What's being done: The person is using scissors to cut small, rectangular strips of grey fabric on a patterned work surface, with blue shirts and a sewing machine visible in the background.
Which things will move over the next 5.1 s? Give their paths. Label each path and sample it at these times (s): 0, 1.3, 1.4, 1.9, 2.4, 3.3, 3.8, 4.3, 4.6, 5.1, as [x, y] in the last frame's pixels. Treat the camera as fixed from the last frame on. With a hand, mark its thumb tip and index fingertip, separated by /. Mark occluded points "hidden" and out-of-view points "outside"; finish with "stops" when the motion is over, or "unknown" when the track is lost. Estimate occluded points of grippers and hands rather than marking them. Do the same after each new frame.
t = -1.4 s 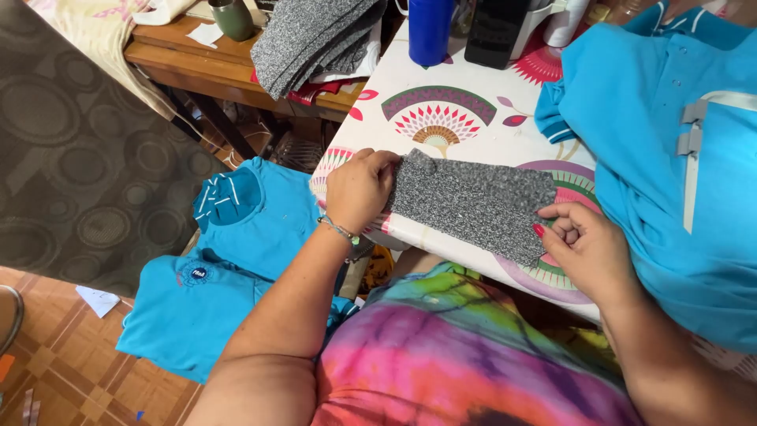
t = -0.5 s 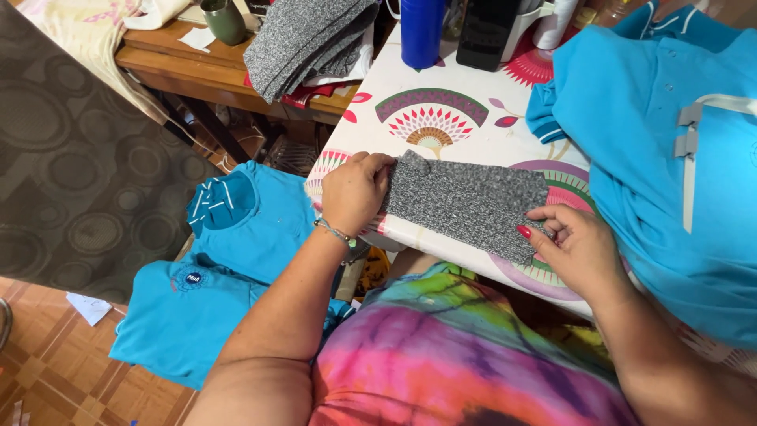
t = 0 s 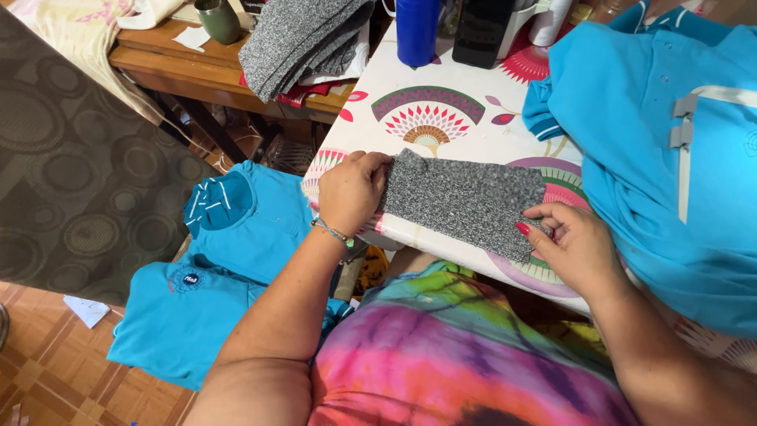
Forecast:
grey speckled fabric strip: [464, 204] [454, 183] [464, 179] [474, 198] [501, 205] [484, 210] [485, 210] [485, 213] [487, 215] [485, 204]
left hand: [380, 170]/[388, 164] [467, 280]/[474, 225] [455, 268]/[450, 209] [433, 265]/[427, 223] [430, 270]/[412, 224] [395, 196]/[414, 166] [391, 198]/[413, 170] [398, 191]/[414, 168] [391, 192]/[410, 170] [411, 216]/[407, 171]
right hand: [522, 235]/[525, 218] [493, 122]/[499, 102] [535, 115]/[545, 93] [593, 161]/[601, 153] [649, 188]/[643, 169] [484, 284]/[476, 233] [482, 257]/[479, 240] [486, 251]/[487, 243] [484, 258]/[485, 253] [467, 280]/[459, 232]

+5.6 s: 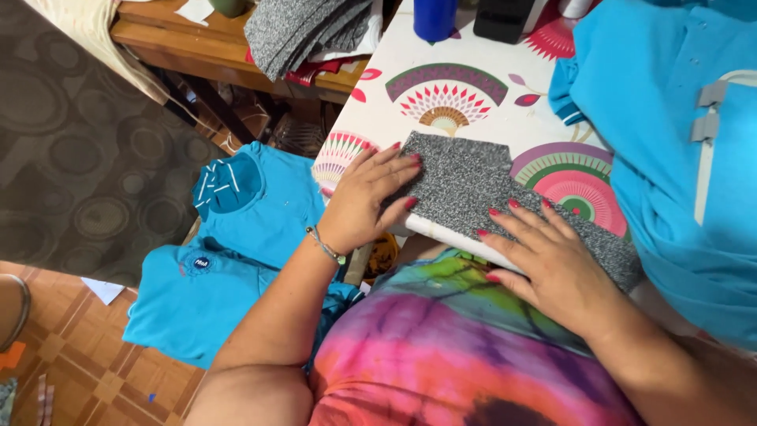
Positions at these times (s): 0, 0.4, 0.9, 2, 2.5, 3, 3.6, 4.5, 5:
grey speckled fabric strip: [503, 196] [505, 201] [506, 197] [494, 186] [496, 190] [495, 191] [488, 191] [467, 182] [480, 190]
left hand: [412, 199]/[422, 168] [428, 214]/[431, 206] [427, 215]/[423, 212] [457, 162]/[443, 144] [490, 156]/[484, 145] [476, 168]/[501, 146] [377, 120]/[387, 114] [395, 132]/[403, 125] [446, 181]/[467, 161]
right hand: [492, 275]/[482, 235] [488, 258]/[484, 240] [484, 243]/[488, 236] [483, 254]/[479, 210] [484, 253]/[480, 208] [483, 254]/[481, 207] [484, 252]/[479, 207] [455, 231]/[460, 184] [457, 240]/[460, 190]

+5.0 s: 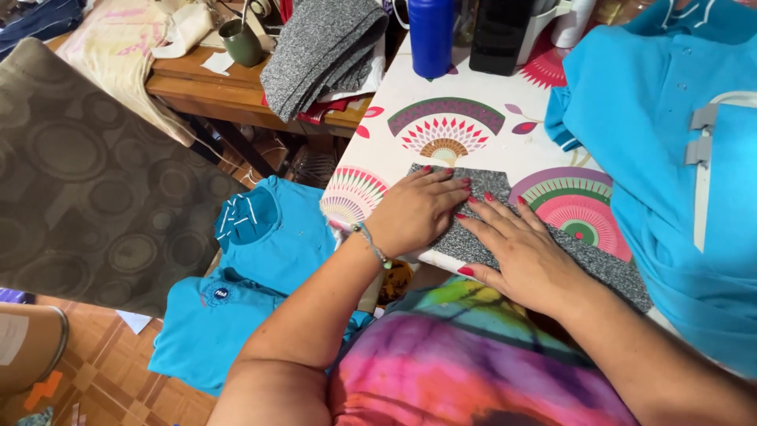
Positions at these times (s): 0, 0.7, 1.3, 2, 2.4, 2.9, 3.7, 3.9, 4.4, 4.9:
grey speckled fabric strip: [485, 219] [494, 221] [505, 229] [483, 220] [486, 223] stops
left hand: [451, 212]/[470, 192] [465, 234]/[455, 179] [479, 253]/[473, 199] [421, 242]/[431, 185] [420, 243]/[431, 180] [409, 240]/[421, 180] [396, 236]/[404, 181] stops
right hand: [464, 269]/[465, 220] [500, 302]/[495, 238] [529, 326]/[521, 251] [490, 268]/[492, 223] [476, 264]/[501, 208] [477, 265]/[503, 209] [479, 267]/[502, 210] [479, 267]/[502, 209] [478, 268]/[500, 210] [487, 267]/[510, 209]

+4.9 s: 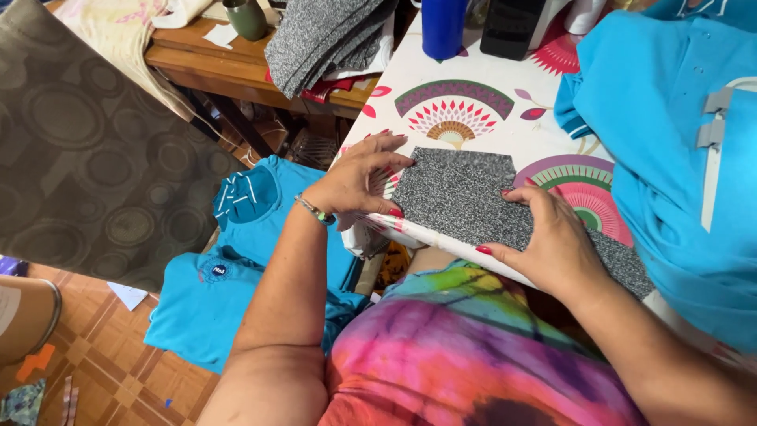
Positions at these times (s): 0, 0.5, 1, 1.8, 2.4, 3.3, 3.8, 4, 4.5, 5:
right hand: [487, 252]/[513, 195] [493, 254]/[516, 202] [500, 242]/[507, 209] [498, 245]/[506, 209] [492, 248]/[505, 204] stops

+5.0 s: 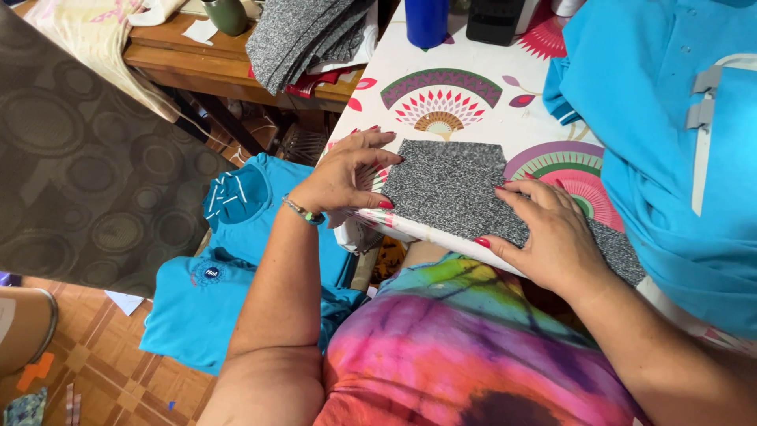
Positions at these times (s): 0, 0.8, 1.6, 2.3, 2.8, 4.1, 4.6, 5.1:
grey speckled fabric strip: [485, 201] [478, 198] [478, 196] [483, 200] [484, 201] [492, 206] [503, 215] [459, 186]
left hand: [389, 209]/[396, 160] [388, 209]/[399, 161] [389, 205]/[400, 158] [388, 209]/[395, 160] [389, 208]/[396, 160] [387, 195]/[402, 160] [467, 221]/[488, 179] [450, 239]/[451, 183]
right hand: [486, 244]/[497, 193] [486, 242]/[501, 192] [488, 242]/[501, 192] [490, 243]/[499, 191] [488, 242]/[500, 192] outside unknown

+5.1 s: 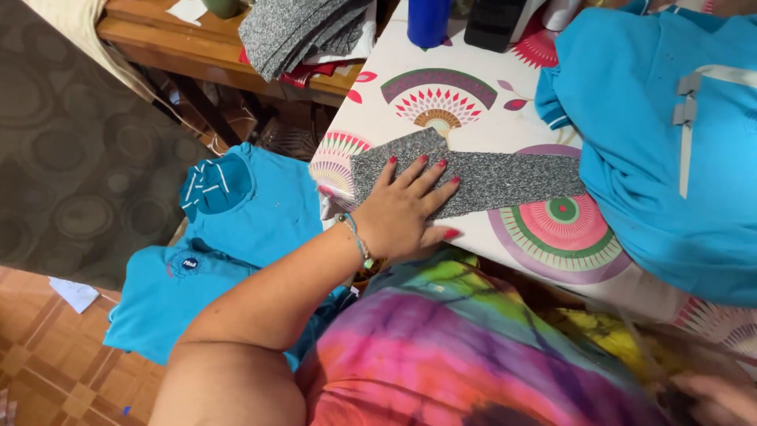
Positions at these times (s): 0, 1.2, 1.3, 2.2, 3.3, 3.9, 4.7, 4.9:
grey speckled fabric strip: [467, 180] [459, 188] [458, 188] [459, 187] [459, 205] [459, 209] stops
left hand: [457, 231]/[458, 176] [452, 242]/[445, 186] [452, 242]/[445, 185] [453, 244]/[447, 184] [456, 270]/[451, 207] [453, 277]/[450, 210] [449, 250]/[450, 211] [448, 248]/[450, 210]

